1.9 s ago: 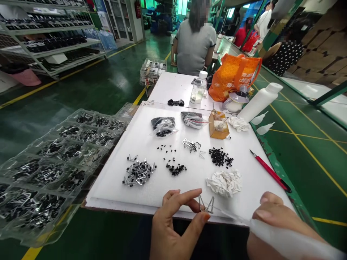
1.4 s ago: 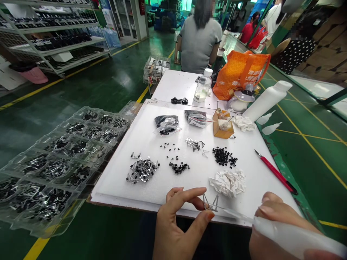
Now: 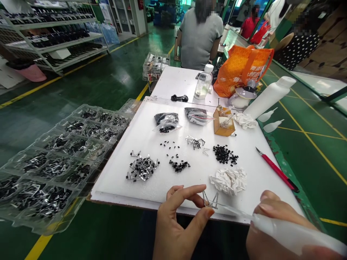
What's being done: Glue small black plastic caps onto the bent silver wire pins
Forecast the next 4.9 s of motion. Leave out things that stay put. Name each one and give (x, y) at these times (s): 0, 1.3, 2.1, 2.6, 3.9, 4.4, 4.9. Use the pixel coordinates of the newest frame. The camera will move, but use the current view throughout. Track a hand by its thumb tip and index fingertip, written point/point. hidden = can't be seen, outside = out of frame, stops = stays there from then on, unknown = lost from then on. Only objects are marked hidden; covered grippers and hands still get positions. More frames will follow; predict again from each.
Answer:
translucent glue squeeze bottle: (287, 235) (284, 235) (297, 232) (301, 235) (283, 211) (200, 162) (228, 172)
bent silver wire pin: (210, 203) (209, 201) (208, 199) (208, 199) (202, 195) (178, 191) (182, 188)
small black plastic cap: hidden hidden hidden hidden hidden (189, 166) (212, 169)
left hand: (208, 204)/(205, 189) (207, 204)/(205, 190) (207, 201)/(204, 187) (207, 200)/(203, 186) (199, 196)/(196, 184) (176, 190)/(174, 179) (181, 186)/(180, 176)
right hand: (331, 254)/(258, 216) (322, 248)/(260, 217) (331, 245)/(272, 214) (333, 243)/(277, 217) (290, 207)/(263, 192) (191, 168)/(192, 167) (210, 166)/(207, 164)

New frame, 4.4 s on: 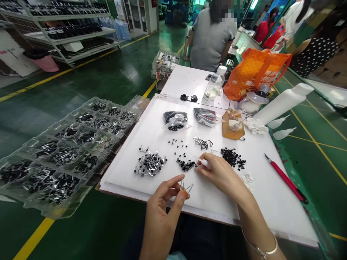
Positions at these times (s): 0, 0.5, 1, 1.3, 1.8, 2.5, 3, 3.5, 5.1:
translucent glue squeeze bottle: (207, 162) (239, 174) (255, 198) (256, 202) (252, 203) (257, 213) (247, 212) (249, 212) (254, 121)
bent silver wire pin: (186, 188) (190, 186) (204, 190) (210, 192) (214, 194) (224, 197) (227, 200) (228, 200) hidden
small black plastic cap: (196, 165) (221, 170) (247, 194) (243, 195) (235, 193) (237, 202) (225, 204) (226, 204) hidden
left hand: (185, 187)/(182, 176) (190, 184)/(188, 174) (203, 189)/(200, 186) (209, 191)/(211, 187) (215, 192)/(213, 191) (224, 199)/(223, 199) (226, 204)/(228, 205) (226, 205)/(231, 207) unknown
right hand: (198, 168)/(199, 167) (220, 166)/(216, 165) (247, 195)/(244, 190) (244, 195)/(241, 194) (237, 193)/(235, 192) (237, 203)/(239, 203) (225, 202)/(227, 207) (225, 203)/(230, 206) (241, 115)/(240, 121)

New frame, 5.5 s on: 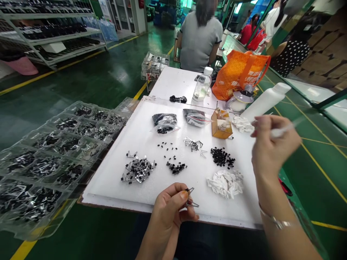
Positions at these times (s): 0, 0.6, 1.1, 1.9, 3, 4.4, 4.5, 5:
translucent glue squeeze bottle: (275, 133) (257, 192) (267, 169) (260, 122) (228, 209) (244, 170) (243, 170) (278, 189)
bent silver wire pin: hidden (194, 196) (189, 191) (188, 193) (213, 204) (202, 207) (203, 208) (204, 205)
small black plastic cap: hidden (190, 192) (186, 189) (184, 192) (211, 207) (195, 199) stops
small black plastic cap: hidden hidden hidden hidden hidden (230, 163) (230, 163) (256, 170)
thin metal needle: (247, 124) (213, 184) (219, 168) (235, 117) hidden hidden hidden hidden
right hand: (258, 118)/(250, 122) (243, 172)/(238, 175) (256, 147)/(249, 154) (247, 113)/(245, 117) (211, 200)/(208, 203) (230, 167)/(231, 170) (229, 168)/(230, 171) (254, 168)/(255, 166)

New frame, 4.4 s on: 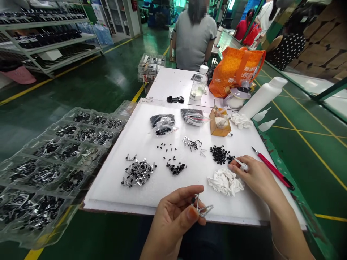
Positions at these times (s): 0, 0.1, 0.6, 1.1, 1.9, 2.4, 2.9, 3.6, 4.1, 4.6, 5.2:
translucent glue squeeze bottle: (243, 167) (243, 167) (278, 185) (246, 201) (243, 205) (236, 214) (237, 217) (237, 216) (237, 217) (253, 128) (249, 122)
bent silver wire pin: (201, 208) (202, 208) (203, 206) (200, 194) (202, 195) (203, 196) (207, 200) (213, 201) (210, 199) (197, 193) (192, 193)
small black plastic cap: (194, 199) (194, 200) (195, 197) (192, 191) (195, 195) (196, 195) (201, 202) hidden hidden (190, 192) (185, 192)
small black plastic cap: (230, 161) (230, 161) (255, 167) (240, 196) (231, 195) (225, 193) (217, 202) (215, 202) (213, 199) (203, 195) (199, 195)
left hand: (198, 203)/(199, 189) (200, 203)/(201, 189) (200, 198)/(202, 185) (204, 194)/(195, 179) (201, 197)/(200, 180) (200, 199)/(202, 181) (201, 204)/(208, 188) (201, 207)/(214, 193) (201, 205)/(209, 188) (200, 191)/(192, 180) (195, 193)/(187, 178)
right hand: (229, 165)/(231, 168) (229, 166)/(230, 168) (253, 165)/(254, 163) (241, 193)/(235, 194) (232, 193)/(228, 194) (225, 193)/(223, 192) (216, 203)/(220, 205) (213, 202)/(218, 204) (212, 203)/(218, 193) (236, 120)/(238, 114) (236, 111)/(233, 116)

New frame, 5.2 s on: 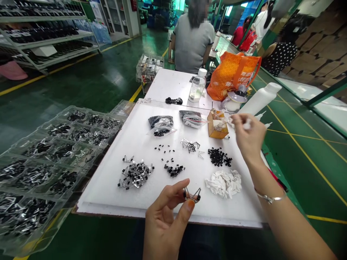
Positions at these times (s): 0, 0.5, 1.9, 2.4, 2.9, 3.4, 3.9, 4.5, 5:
translucent glue squeeze bottle: (247, 126) (260, 195) (230, 204) (230, 205) (230, 206) (235, 205) (260, 200) stops
bent silver wire pin: (192, 196) (196, 199) (207, 207) (212, 207) (211, 205) (187, 194) (127, 168) hidden hidden
small black plastic cap: (184, 194) (189, 198) (201, 210) (193, 204) (187, 199) (181, 194) hidden hidden hidden
small black plastic cap: (198, 197) (203, 200) (211, 205) (214, 207) (213, 205) (193, 194) hidden hidden hidden
thin metal needle: (226, 121) (223, 191) hidden hidden hidden hidden hidden hidden hidden
left hand: (195, 196)/(187, 181) (195, 198)/(193, 186) (196, 210)/(208, 198) (197, 212)/(212, 204) (197, 210)/(212, 204) (180, 195)/(180, 184) (134, 174)/(130, 164) (189, 148)/(190, 140) (192, 148)/(192, 139)
right hand: (235, 115)/(231, 119) (262, 177)/(251, 183) (212, 219)/(204, 205) (212, 212)/(211, 209) (212, 214)/(210, 207) (221, 198)/(216, 189) (247, 183)/(245, 178) (248, 184)/(243, 180) (250, 183)/(245, 181)

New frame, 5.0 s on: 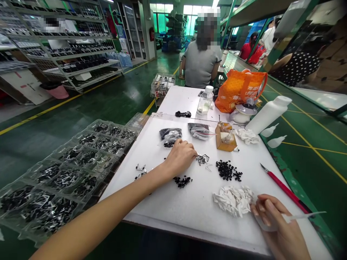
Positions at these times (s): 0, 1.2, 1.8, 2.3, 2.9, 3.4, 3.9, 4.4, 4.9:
translucent glue squeeze bottle: (274, 222) (307, 223) (283, 204) (297, 218) (285, 253) (279, 245) stops
bent silver wire pin: (197, 157) (191, 199) (192, 199) (196, 201) (213, 213) stops
left hand: (199, 159)/(200, 151) (191, 200)/(186, 188) (191, 199)/(185, 190) (195, 200)/(189, 192) (209, 215)/(210, 199) (209, 216)/(210, 198) (207, 215)/(210, 198) stops
right hand: (263, 200)/(258, 199) (281, 207)/(277, 208) (272, 193)/(259, 193) (282, 202)/(270, 202) outside/(257, 236) (304, 254)/(254, 227) (301, 253)/(252, 223) outside/(256, 225) outside/(251, 221)

